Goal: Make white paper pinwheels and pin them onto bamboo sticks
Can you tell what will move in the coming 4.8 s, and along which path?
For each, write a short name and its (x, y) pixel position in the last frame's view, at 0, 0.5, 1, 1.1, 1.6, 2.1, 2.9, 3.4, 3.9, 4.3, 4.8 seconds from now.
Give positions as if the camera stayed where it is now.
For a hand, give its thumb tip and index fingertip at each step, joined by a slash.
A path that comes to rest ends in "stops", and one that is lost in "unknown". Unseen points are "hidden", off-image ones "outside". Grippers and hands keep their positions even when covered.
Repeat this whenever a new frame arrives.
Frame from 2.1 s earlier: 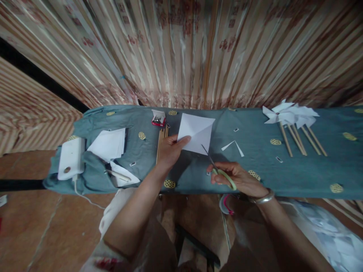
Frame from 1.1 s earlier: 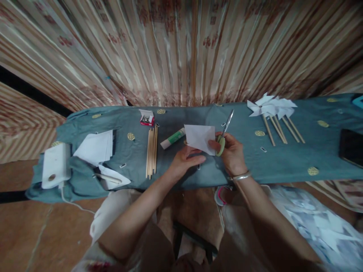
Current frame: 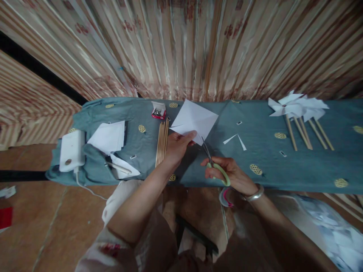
white paper square: (195, 122) (194, 122) (194, 122) (193, 122) (193, 121) (196, 124) (198, 125) stops
left hand: (198, 131)/(194, 134) (199, 131)/(194, 134) (198, 131)/(194, 133) (198, 131)/(194, 133) (198, 131)/(193, 134) (200, 136)/(196, 136) (203, 137)/(198, 138) (204, 138)/(199, 140) (205, 140)/(200, 139) (204, 140)/(200, 140) (205, 140)/(199, 142)
right hand: (205, 171)/(201, 169) (202, 170)/(200, 168) (200, 171)/(201, 167) (200, 171)/(201, 168) (200, 169)/(200, 166) (200, 170)/(201, 166) (200, 168)/(201, 165) stops

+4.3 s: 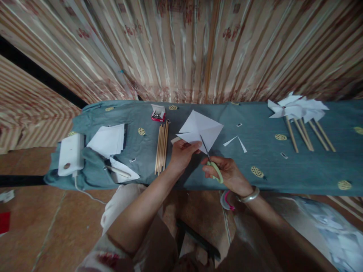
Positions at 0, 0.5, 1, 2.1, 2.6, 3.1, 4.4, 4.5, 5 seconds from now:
white paper square: (200, 130) (199, 130) (200, 130) (215, 145) (212, 136) (194, 124) (195, 126) (195, 125) (198, 128)
green-handled scissors: (210, 160) (209, 160) (210, 161) (242, 138) (240, 137) (222, 153) (212, 161) stops
left hand: (204, 143)/(200, 143) (205, 142)/(199, 145) (205, 143)/(200, 144) (209, 151)/(207, 149) (209, 142)/(205, 143) (190, 128)/(188, 132) (190, 127)/(189, 132) (190, 128)/(189, 133) (194, 130)/(191, 136)
right hand: (200, 169)/(203, 168) (200, 169)/(203, 168) (200, 169)/(203, 169) (223, 147)/(228, 140) (221, 140)/(226, 137) (216, 156)/(209, 155) (206, 169)/(203, 169) stops

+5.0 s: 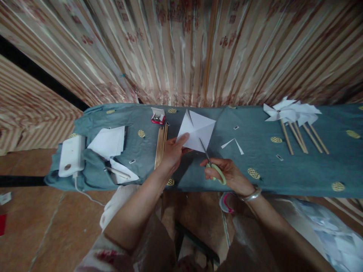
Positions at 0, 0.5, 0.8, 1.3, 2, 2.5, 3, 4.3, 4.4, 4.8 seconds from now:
white paper square: (196, 131) (197, 132) (197, 132) (199, 134) (199, 134) (196, 132) (205, 146) (184, 127) (184, 127) (189, 130)
green-handled scissors: (210, 162) (210, 162) (210, 162) (210, 162) (210, 161) (209, 163) (242, 141) (208, 157) (206, 163) (203, 163)
left hand: (192, 133)/(190, 138) (193, 134)/(191, 139) (193, 135)/(191, 139) (195, 135)/(193, 140) (195, 135)/(193, 140) (192, 134)/(190, 138) (200, 143)/(197, 144) (189, 134)/(184, 132) (189, 134)/(184, 132) (193, 136)/(188, 137)
right hand: (202, 172)/(200, 169) (202, 173)/(202, 169) (202, 172)/(203, 170) (202, 171)/(202, 169) (202, 171)/(203, 169) (202, 173)/(202, 170) (225, 148)/(227, 143) (200, 163)/(197, 161) (197, 171)/(195, 168) (194, 173)/(196, 172)

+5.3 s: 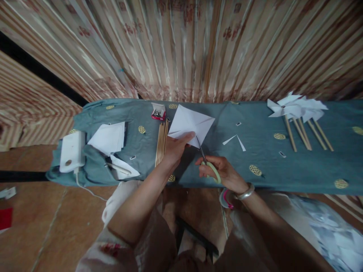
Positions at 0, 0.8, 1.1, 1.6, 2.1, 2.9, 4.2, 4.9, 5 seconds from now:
white paper square: (191, 126) (190, 126) (190, 125) (189, 127) (194, 129) (194, 129) (193, 131) (207, 146) (208, 146)
green-handled scissors: (205, 160) (205, 160) (205, 160) (205, 159) (207, 159) (208, 158) (236, 154) (256, 148) (256, 149)
left hand: (196, 133)/(190, 134) (195, 132)/(189, 132) (195, 133)/(189, 131) (195, 134)/(189, 132) (200, 139)/(195, 136) (202, 140)/(196, 140) (200, 140)/(193, 136) (210, 157)/(205, 151) (211, 158)/(206, 153)
right hand: (196, 170)/(196, 169) (195, 170)/(196, 168) (196, 170)/(197, 168) (196, 169)/(198, 169) (198, 168)/(198, 167) (198, 168)/(201, 169) (224, 161)/(226, 157) (257, 153)/(264, 149) (257, 153)/(266, 149)

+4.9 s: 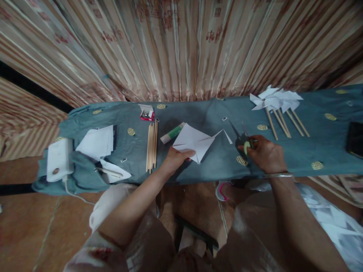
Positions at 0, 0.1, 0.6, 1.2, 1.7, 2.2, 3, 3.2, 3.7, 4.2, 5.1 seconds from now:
white paper square: (194, 142) (195, 143) (197, 144) (189, 136) (188, 133) (189, 134) (191, 135) (191, 134) (190, 135) (194, 143) (196, 152)
green-handled scissors: (242, 141) (242, 141) (246, 140) (229, 152) (207, 161) (207, 162) (204, 159) (204, 160) (203, 160) (242, 144) (238, 139)
left hand: (198, 152)/(193, 148) (199, 153)/(194, 149) (199, 154)/(196, 149) (194, 146)/(191, 143) (193, 143)/(188, 141) (194, 144)/(190, 142) (196, 145)/(192, 142) (196, 145)/(191, 141) (195, 144)/(190, 141) (197, 152)/(193, 148) (171, 141)/(171, 134)
right hand: (242, 145)/(249, 141) (243, 146)/(251, 141) (245, 146)/(254, 140) (225, 158)/(218, 154) (204, 170)/(201, 170) (205, 169)/(200, 169) (200, 169)/(198, 167) (200, 168)/(197, 167) (198, 171)/(197, 169) (239, 151)/(246, 145) (234, 141)/(239, 133)

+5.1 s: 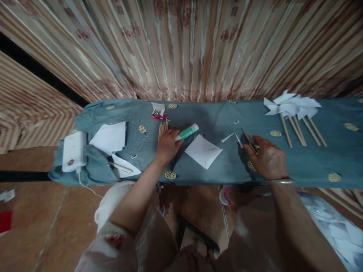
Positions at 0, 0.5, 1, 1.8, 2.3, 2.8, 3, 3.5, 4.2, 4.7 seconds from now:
green and white glue stick: (187, 132) (213, 135) (219, 131) (217, 133) (208, 137) (204, 136) stops
white glue stick cap: (177, 138) (198, 146) (191, 145) (180, 139) stops
left hand: (181, 140)/(181, 134) (206, 142)/(204, 144) (199, 144)/(194, 142) (194, 153)/(198, 145) (206, 171)/(207, 159) stops
right hand: (246, 145)/(252, 137) (211, 143)/(207, 141) (217, 132)/(215, 138) (211, 143)/(216, 144) (205, 148)/(212, 147) (203, 147)/(210, 145) (202, 148)/(208, 146) (203, 149)/(209, 147) (201, 147)/(207, 144) (204, 148)/(210, 147)

